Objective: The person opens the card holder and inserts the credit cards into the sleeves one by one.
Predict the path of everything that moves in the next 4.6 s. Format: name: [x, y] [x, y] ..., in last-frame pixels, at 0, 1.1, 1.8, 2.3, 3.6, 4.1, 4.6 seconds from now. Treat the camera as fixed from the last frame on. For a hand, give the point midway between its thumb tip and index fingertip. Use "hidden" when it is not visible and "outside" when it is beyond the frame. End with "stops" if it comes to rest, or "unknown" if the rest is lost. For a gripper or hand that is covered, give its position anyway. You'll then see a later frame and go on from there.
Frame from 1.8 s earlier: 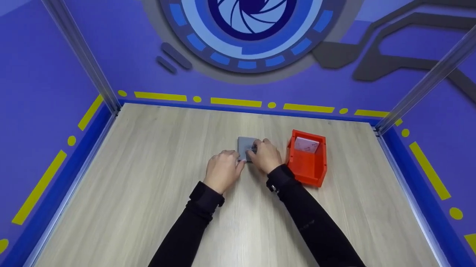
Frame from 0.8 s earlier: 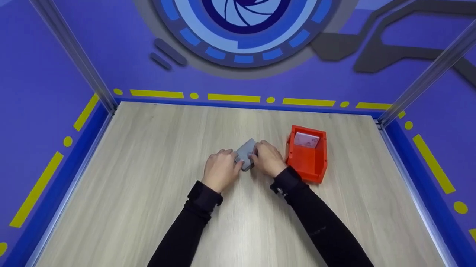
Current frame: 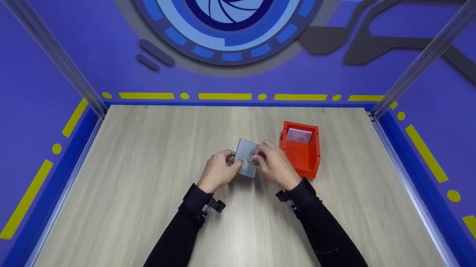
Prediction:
right hand: [257, 161] [255, 159] [256, 156] [267, 148] [263, 157] [258, 160] [258, 161]

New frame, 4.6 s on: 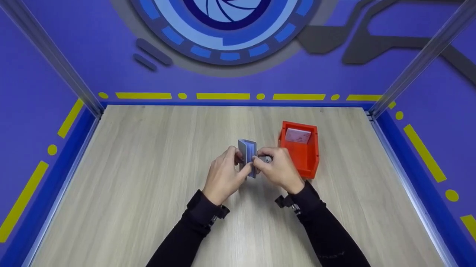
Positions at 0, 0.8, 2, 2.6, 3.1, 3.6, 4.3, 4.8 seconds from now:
gray card holder: [248, 157] [243, 163] [238, 179] [241, 179] stops
left hand: [249, 164] [228, 165] [218, 181] [221, 180] [222, 180] stops
right hand: [257, 162] [264, 165] [257, 174] [256, 169] [257, 166] [254, 165] [240, 168] [234, 169]

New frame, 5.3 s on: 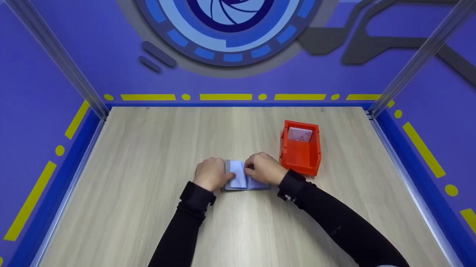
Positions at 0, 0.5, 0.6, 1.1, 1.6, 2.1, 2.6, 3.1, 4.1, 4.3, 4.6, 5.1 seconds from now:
pink credit card: [300, 135] [300, 135] [300, 135] [300, 135] [299, 134] [300, 132] [306, 121] [285, 125] [256, 169] [255, 170] stops
right hand: [246, 172] [260, 161] [269, 150] [312, 130] [313, 132] [315, 130] [318, 126] [296, 134] [266, 177] [266, 179] stops

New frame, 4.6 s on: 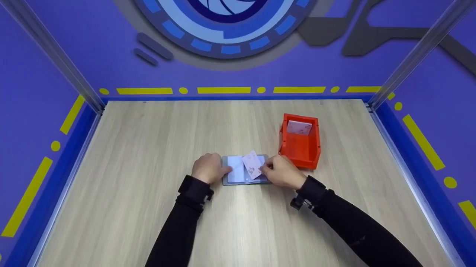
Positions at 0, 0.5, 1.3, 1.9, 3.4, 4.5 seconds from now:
pink credit card: [253, 165] [252, 166] [246, 167] [239, 168] stops
right hand: [264, 174] [264, 176] [257, 177] [252, 178] [264, 161] [261, 159]

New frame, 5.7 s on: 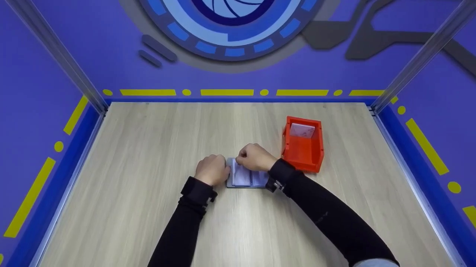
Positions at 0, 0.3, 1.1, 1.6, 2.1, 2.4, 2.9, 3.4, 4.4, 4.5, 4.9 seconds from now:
pink credit card: [302, 131] [302, 131] [302, 131] [302, 131] [302, 131] [302, 131] [302, 129] [305, 124] [266, 146] [263, 154] [260, 168]
right hand: [242, 165] [240, 166] [253, 167] [284, 141] [320, 125] [318, 129] [319, 127] [320, 124] [280, 154] [277, 161] [272, 175]

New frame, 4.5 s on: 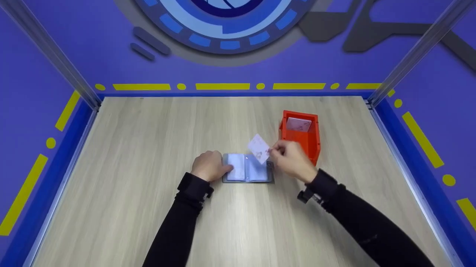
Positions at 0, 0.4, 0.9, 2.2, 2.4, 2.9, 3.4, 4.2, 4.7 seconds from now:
pink credit card: [260, 148] [256, 163] [256, 160] [245, 166] [244, 166] [242, 166] [239, 165] [235, 166] [235, 166]
right hand: [273, 156] [268, 170] [268, 169] [259, 175] [258, 175] [260, 175] [253, 177] [245, 178] [259, 156]

